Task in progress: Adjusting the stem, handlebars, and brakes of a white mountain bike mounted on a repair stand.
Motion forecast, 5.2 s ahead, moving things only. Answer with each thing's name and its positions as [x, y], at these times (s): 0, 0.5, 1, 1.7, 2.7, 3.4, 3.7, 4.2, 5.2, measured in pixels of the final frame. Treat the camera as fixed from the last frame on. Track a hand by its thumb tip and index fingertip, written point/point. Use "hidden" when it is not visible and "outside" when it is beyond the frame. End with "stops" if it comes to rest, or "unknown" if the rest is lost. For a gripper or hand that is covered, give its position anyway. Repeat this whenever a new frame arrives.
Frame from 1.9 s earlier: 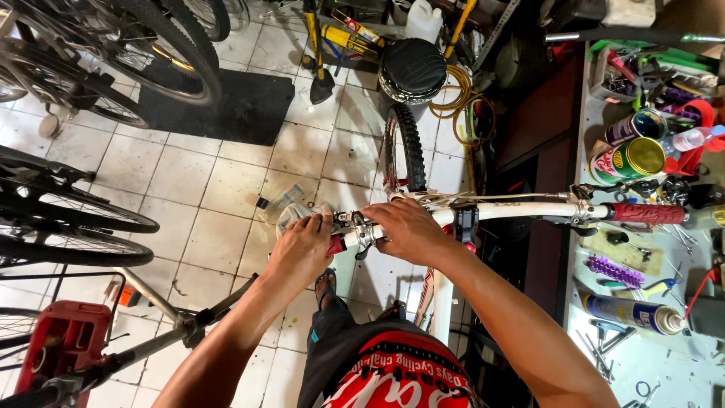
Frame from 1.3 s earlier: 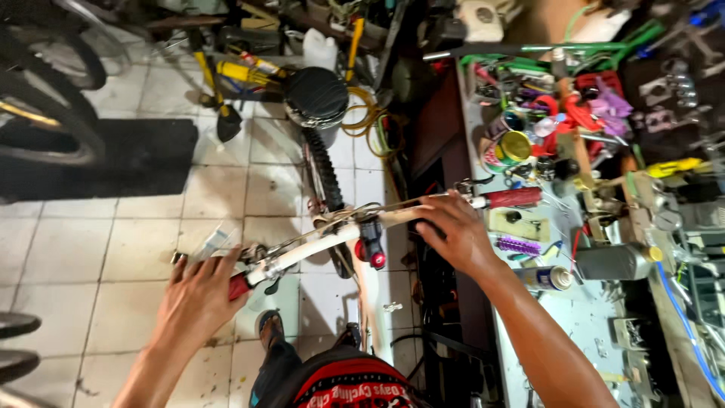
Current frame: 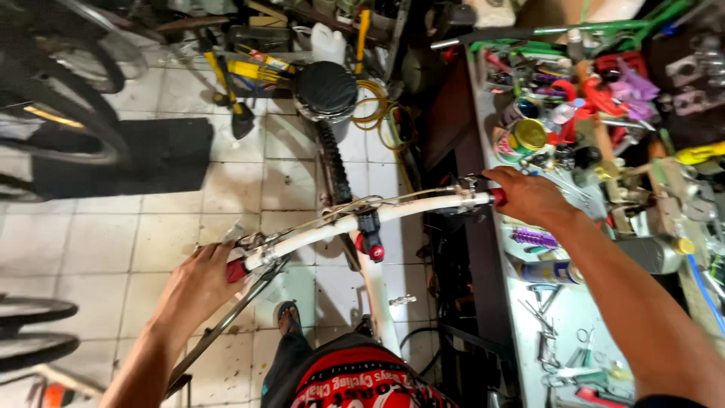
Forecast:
left hand: [247, 278]/[234, 238] [246, 280]/[224, 239] [227, 289]/[213, 256] [230, 285]/[210, 241] [240, 280]/[216, 247] [260, 272]/[214, 230] [243, 260]/[209, 231] [233, 265]/[209, 249] [224, 280]/[211, 229]
right hand: [502, 206]/[487, 173] [494, 206]/[487, 174] [503, 214]/[496, 175] [493, 211]/[490, 171] [502, 209]/[500, 169] [505, 203]/[502, 165] [493, 201]/[492, 161] stops

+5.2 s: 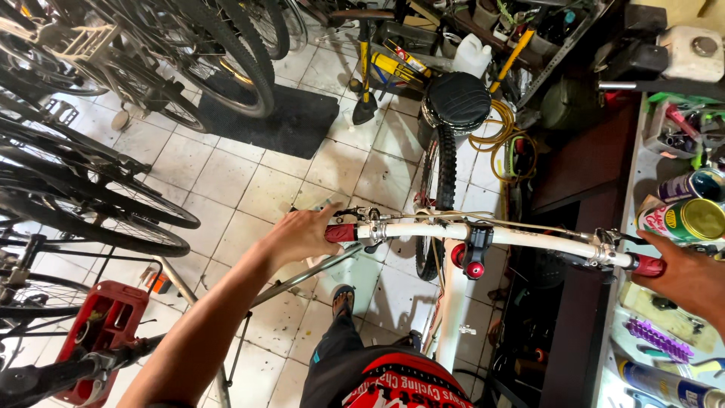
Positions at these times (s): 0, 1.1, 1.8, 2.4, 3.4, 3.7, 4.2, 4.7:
white mountain bike: [472, 253] [487, 259] [479, 254] [477, 255] [474, 253] [468, 256] [450, 254] [445, 251]
left hand: [340, 252]/[341, 204] [309, 210]/[326, 178] [353, 242]/[348, 208] [343, 247]/[337, 208] [346, 242]/[339, 199] [338, 246]/[328, 208] [320, 251]/[312, 204] [312, 242]/[298, 226]
right hand: [633, 278]/[645, 231] [644, 287]/[651, 239] [647, 292]/[656, 243] [639, 288]/[650, 243] [629, 281]/[651, 236] [625, 285]/[652, 256] [599, 279]/[625, 230] [602, 276]/[625, 252]

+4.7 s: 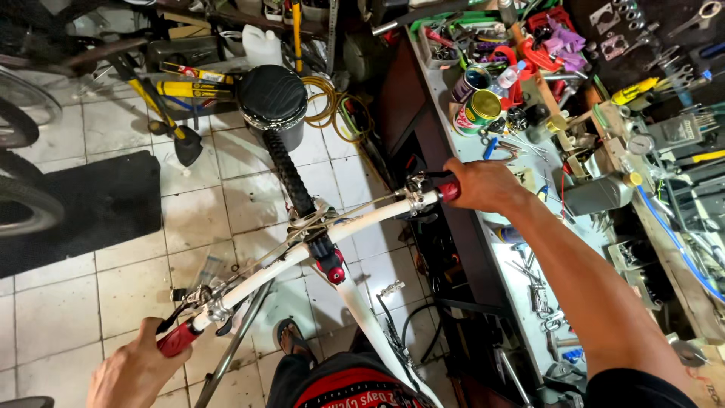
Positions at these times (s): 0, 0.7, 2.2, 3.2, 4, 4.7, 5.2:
white mountain bike: [327, 258] [348, 248] [349, 249] [355, 250] [356, 253] [355, 252] [356, 243]
left hand: [190, 344]/[162, 339] [213, 332]/[180, 317] [216, 332]/[179, 298] [221, 334]/[184, 300] [221, 331]/[178, 294] [211, 347]/[176, 296] [225, 333]/[190, 295]
right hand: [449, 197]/[452, 169] [460, 191]/[461, 164] [460, 196]/[454, 154] [465, 197]/[459, 159] [466, 202]/[463, 152] [473, 199]/[464, 154] [477, 193]/[465, 153]

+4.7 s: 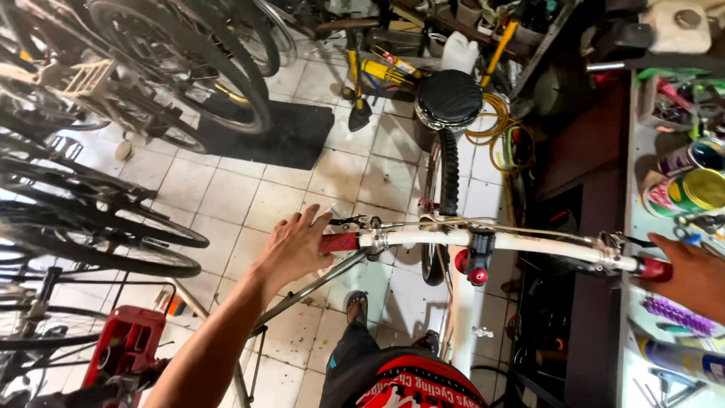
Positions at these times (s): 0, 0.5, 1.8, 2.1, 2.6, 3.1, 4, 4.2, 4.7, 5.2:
white mountain bike: [473, 258] [477, 253] [474, 249] [474, 248] [472, 248] [470, 249] [483, 242] stops
left hand: [331, 260]/[327, 211] [342, 258]/[333, 217] [341, 245]/[338, 218] [346, 249]/[335, 214] [351, 248]/[335, 216] [350, 252]/[335, 218] [356, 240]/[356, 208] [359, 248]/[354, 204] [395, 242]/[386, 208] [409, 243]/[385, 211]
right hand: [635, 280]/[651, 228] [642, 279]/[650, 229] [638, 268]/[645, 224] [638, 262]/[646, 218] [634, 265]/[639, 216] [631, 261]/[640, 219] [642, 260]/[649, 219] [641, 261]/[642, 209] [636, 262]/[650, 218] [634, 255]/[648, 210]

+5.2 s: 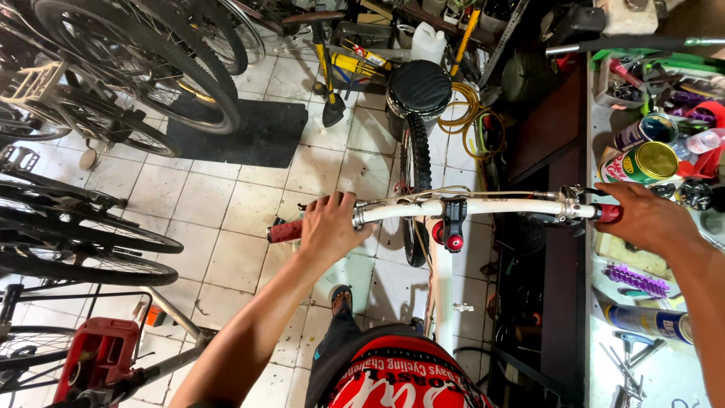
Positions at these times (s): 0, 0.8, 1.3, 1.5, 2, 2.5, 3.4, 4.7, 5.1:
white mountain bike: [450, 227] [451, 230] [440, 231] [437, 230] [448, 232] [455, 238] [474, 243] [499, 230] [503, 233]
folding hex key multi-tool: [632, 342] [632, 342] [632, 342] [632, 342] [632, 342] [632, 342] [631, 391] [515, 322] [503, 297]
left hand: [379, 229]/[354, 199] [328, 200]/[326, 198] [320, 244]/[314, 218] [320, 244]/[312, 221] [351, 246]/[357, 213] [365, 240]/[362, 224] [393, 248]/[382, 238] [476, 220]/[505, 195] [472, 236]/[506, 208]
right hand: [591, 225]/[601, 182] [597, 231]/[603, 186] [519, 264]/[522, 250] [459, 273]/[460, 261] [444, 253]/[465, 252] [488, 346]/[467, 355] [621, 396]/[642, 394] [531, 306]/[521, 293] [507, 296]/[508, 294]

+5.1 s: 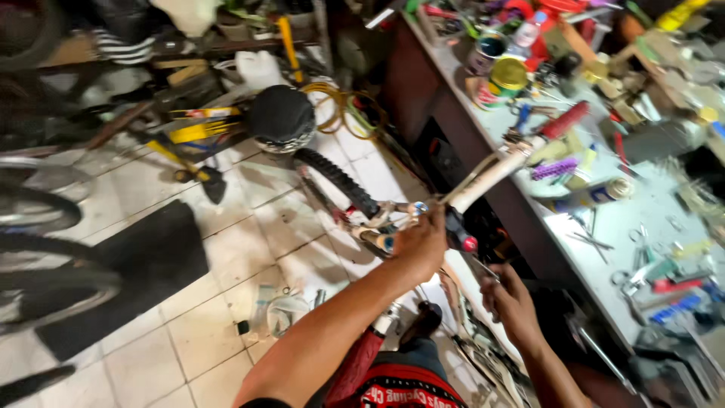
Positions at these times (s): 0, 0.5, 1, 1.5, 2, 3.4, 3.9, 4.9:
white mountain bike: [455, 232] [459, 239] [461, 243] [465, 244] [459, 247] [455, 260] [452, 257] [451, 252]
folding hex key multi-tool: [489, 278] [497, 266] [476, 250] [464, 249] [458, 253] [478, 276] [468, 266] [465, 264]
left hand: [433, 253]/[441, 208] [444, 249]/[440, 210] [457, 255]/[445, 212] [456, 254]/[440, 210] [441, 249]/[442, 210] [436, 265]/[440, 226] [431, 262]/[438, 225] [431, 257]/[438, 221]
right hand: [493, 278]/[492, 274] [490, 262]/[490, 247] [487, 269]/[485, 251] [474, 264]/[482, 259] [469, 266]/[479, 262] [471, 280]/[483, 274] [466, 275]/[479, 276] [469, 273]/[474, 272]

